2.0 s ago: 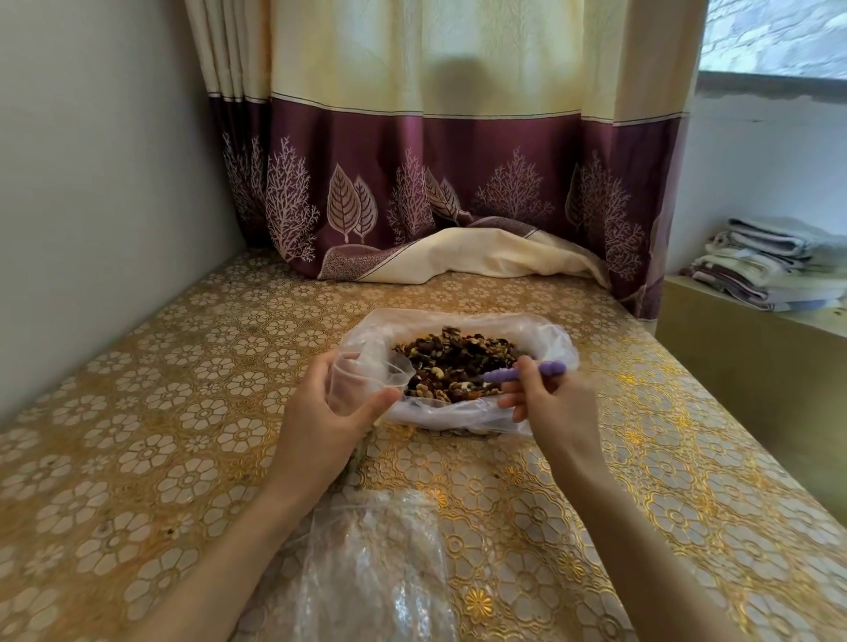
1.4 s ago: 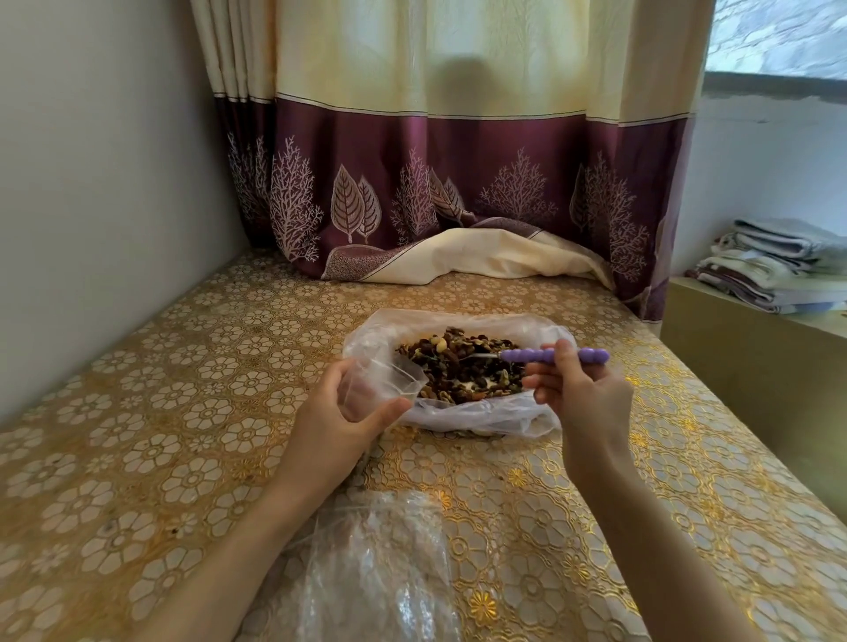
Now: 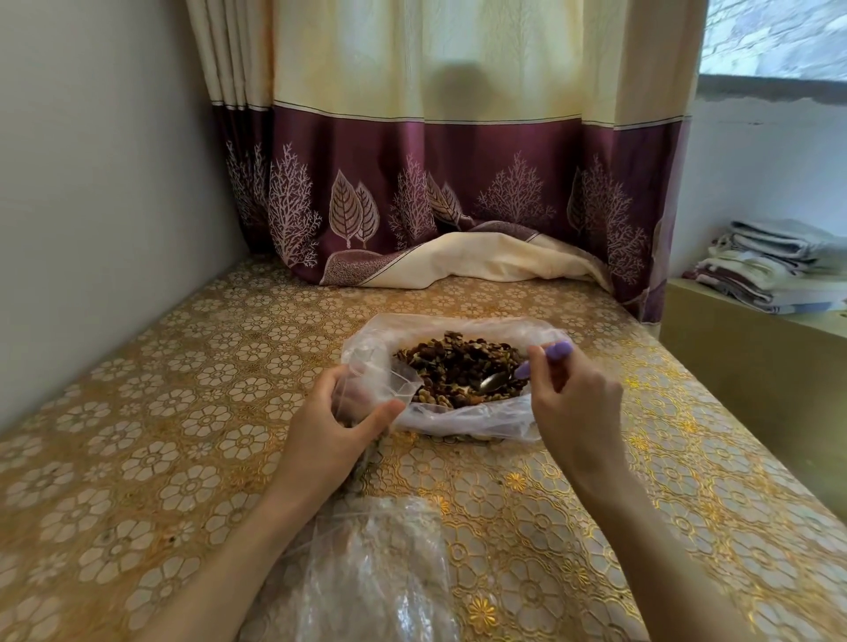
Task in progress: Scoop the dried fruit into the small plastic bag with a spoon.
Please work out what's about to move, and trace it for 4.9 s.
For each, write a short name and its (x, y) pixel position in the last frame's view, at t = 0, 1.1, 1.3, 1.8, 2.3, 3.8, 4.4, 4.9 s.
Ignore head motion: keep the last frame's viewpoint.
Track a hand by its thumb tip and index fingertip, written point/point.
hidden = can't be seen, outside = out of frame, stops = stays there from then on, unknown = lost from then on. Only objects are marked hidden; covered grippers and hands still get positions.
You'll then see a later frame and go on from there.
metal spoon with purple handle: (524, 369) (507, 357) (478, 356) (456, 364) (550, 365) (478, 360) (518, 350) (517, 379)
small clear zip bag: (368, 414) (367, 414) (364, 414) (363, 416) (366, 414) (366, 417) (362, 417) (333, 415)
left hand: (402, 404)/(371, 368) (401, 404)/(370, 368) (396, 402)/(367, 367) (397, 400)/(368, 371) (397, 403)/(367, 370) (401, 404)/(372, 371) (393, 396)/(371, 373) (347, 356)/(349, 360)
right hand: (532, 348)/(528, 363) (538, 350)/(512, 362) (522, 345)/(496, 365) (493, 367)/(475, 357) (574, 358)/(557, 363) (521, 335)/(498, 361) (558, 340)/(541, 347) (543, 359)/(522, 379)

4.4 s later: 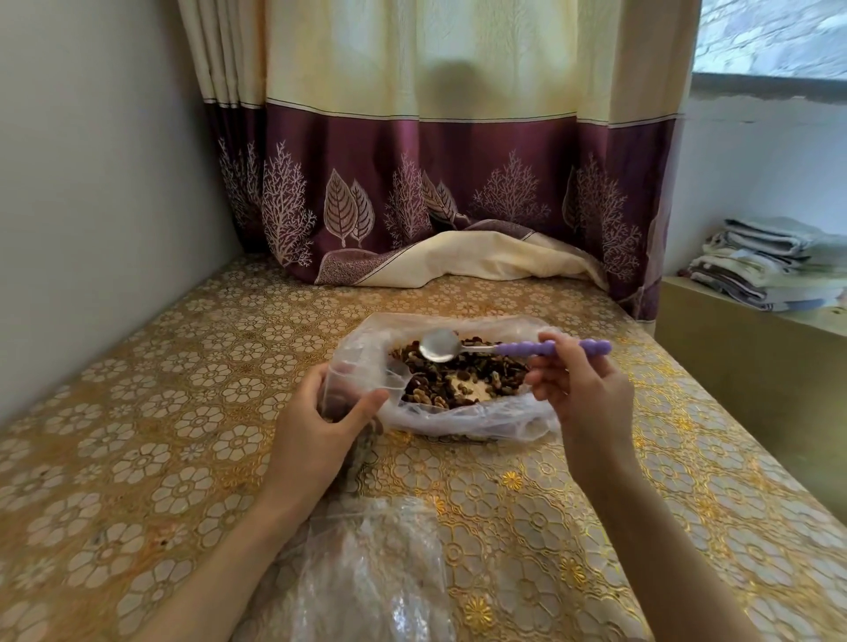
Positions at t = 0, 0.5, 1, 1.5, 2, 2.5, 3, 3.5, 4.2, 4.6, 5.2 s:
metal spoon with purple handle: (513, 348) (513, 378) (503, 385) (509, 351) (458, 363) (509, 344) (541, 377) (511, 389) (481, 356) (444, 367) (532, 367)
small clear zip bag: (356, 417) (327, 415) (378, 409) (375, 406) (369, 401) (374, 404) (374, 408) (368, 401) (368, 404) (360, 405) (346, 399)
left hand: (387, 395)/(366, 372) (341, 355)/(343, 359) (414, 441)/(376, 359) (404, 421)/(359, 362) (399, 419)/(355, 374) (391, 440)/(364, 377) (383, 445)/(364, 370) (381, 427)/(359, 383) (383, 429)/(363, 395) (386, 431)/(352, 376) (377, 409)/(340, 365)
right hand: (553, 338)/(536, 345) (539, 357)/(518, 377) (530, 378)/(516, 388) (546, 342)/(528, 358) (492, 355)/(472, 355) (548, 342)/(531, 339) (562, 362)/(538, 370) (543, 376)/(522, 397) (515, 338)/(488, 360) (482, 367)/(463, 356) (553, 342)/(536, 365)

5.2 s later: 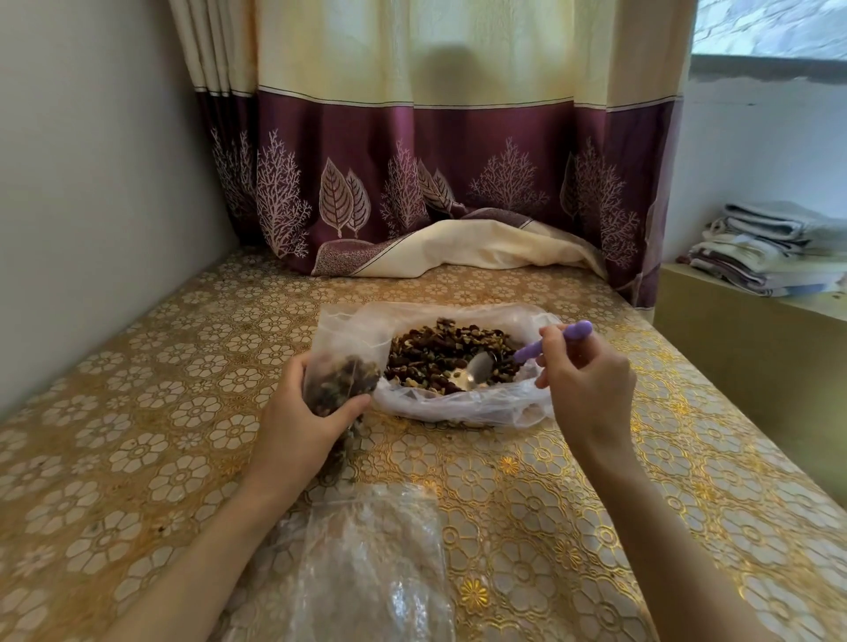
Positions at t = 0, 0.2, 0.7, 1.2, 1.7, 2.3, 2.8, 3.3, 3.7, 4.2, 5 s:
metal spoon with purple handle: (527, 352) (517, 361) (485, 376) (507, 350) (460, 333) (506, 326) (508, 355) (487, 369) (505, 350) (465, 327) (522, 354)
left hand: (373, 396)/(335, 353) (373, 394)/(330, 346) (381, 407)/(348, 357) (382, 408)/(349, 359) stops
right hand: (548, 327)/(531, 350) (540, 332)/(520, 357) (507, 365)/(485, 382) (539, 343)/(523, 356) (498, 325)/(472, 331) (542, 318)/(522, 324) (538, 321)/(520, 347) (520, 358)/(490, 366) (557, 337)/(535, 349) (525, 314)/(500, 318) (571, 312)/(547, 341)

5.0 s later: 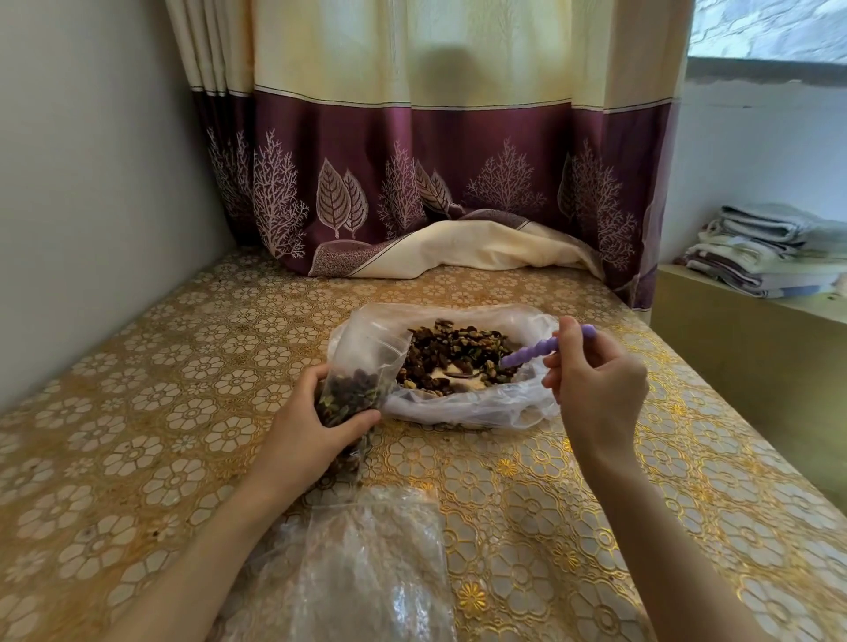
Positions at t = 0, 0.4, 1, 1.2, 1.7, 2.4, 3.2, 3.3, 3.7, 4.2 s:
metal spoon with purple handle: (520, 356) (522, 360) (519, 356) (517, 344) (461, 331) (525, 352) (503, 359) (506, 351) (484, 323) (451, 327)
right hand: (569, 314)/(546, 343) (568, 332)/(537, 348) (560, 344)/(535, 350) (564, 334)/(546, 344) (519, 314)/(497, 320) (567, 317)/(547, 339) (542, 348)/(516, 366) (549, 343)/(530, 355) (543, 315)/(521, 321) (510, 329)/(495, 319)

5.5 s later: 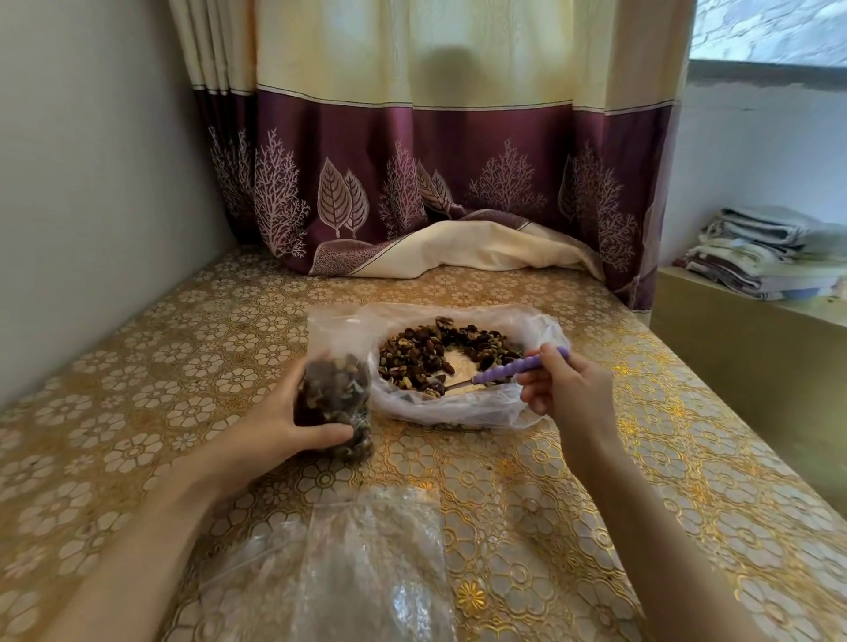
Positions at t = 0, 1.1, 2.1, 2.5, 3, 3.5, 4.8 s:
metal spoon with purple handle: (491, 376) (472, 320) (511, 366) (476, 381) (500, 351) (479, 316) (481, 368)
small clear zip bag: (337, 388) (372, 407) (335, 386) (336, 387) (345, 390) (362, 400) (338, 386)
left hand: (361, 434)/(344, 348) (386, 407)/(381, 378) (352, 382)/(339, 358) (353, 381)/(342, 357) (362, 391)/(350, 364) (380, 407)/(376, 380) (359, 388)/(347, 342)
right hand: (543, 347)/(518, 367) (548, 303)/(518, 306) (558, 324)/(534, 352) (528, 354)/(503, 376) (565, 328)/(538, 346) (554, 300)/(515, 311) (522, 340)/(495, 365)

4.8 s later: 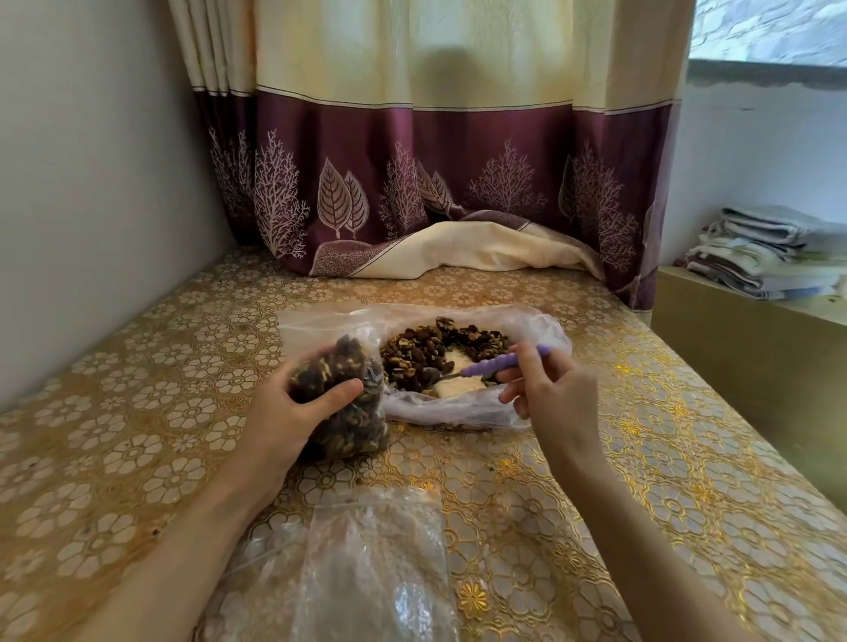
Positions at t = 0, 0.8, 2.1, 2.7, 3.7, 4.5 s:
metal spoon with purple handle: (482, 368) (498, 343) (513, 354) (485, 361) (494, 323) (448, 316)
small clear zip bag: (339, 387) (352, 396) (331, 385) (330, 386) (347, 400) (348, 401)
left hand: (360, 388)/(347, 342) (369, 388)/(360, 367) (353, 374)/(339, 345) (351, 372)/(341, 341) (369, 389)/(359, 369) (366, 390)/(357, 355)
right hand: (523, 340)/(497, 364) (557, 330)/(533, 342) (554, 325)/(529, 348) (522, 341)/(497, 361) (558, 315)/(530, 323) (521, 320)/(495, 305)

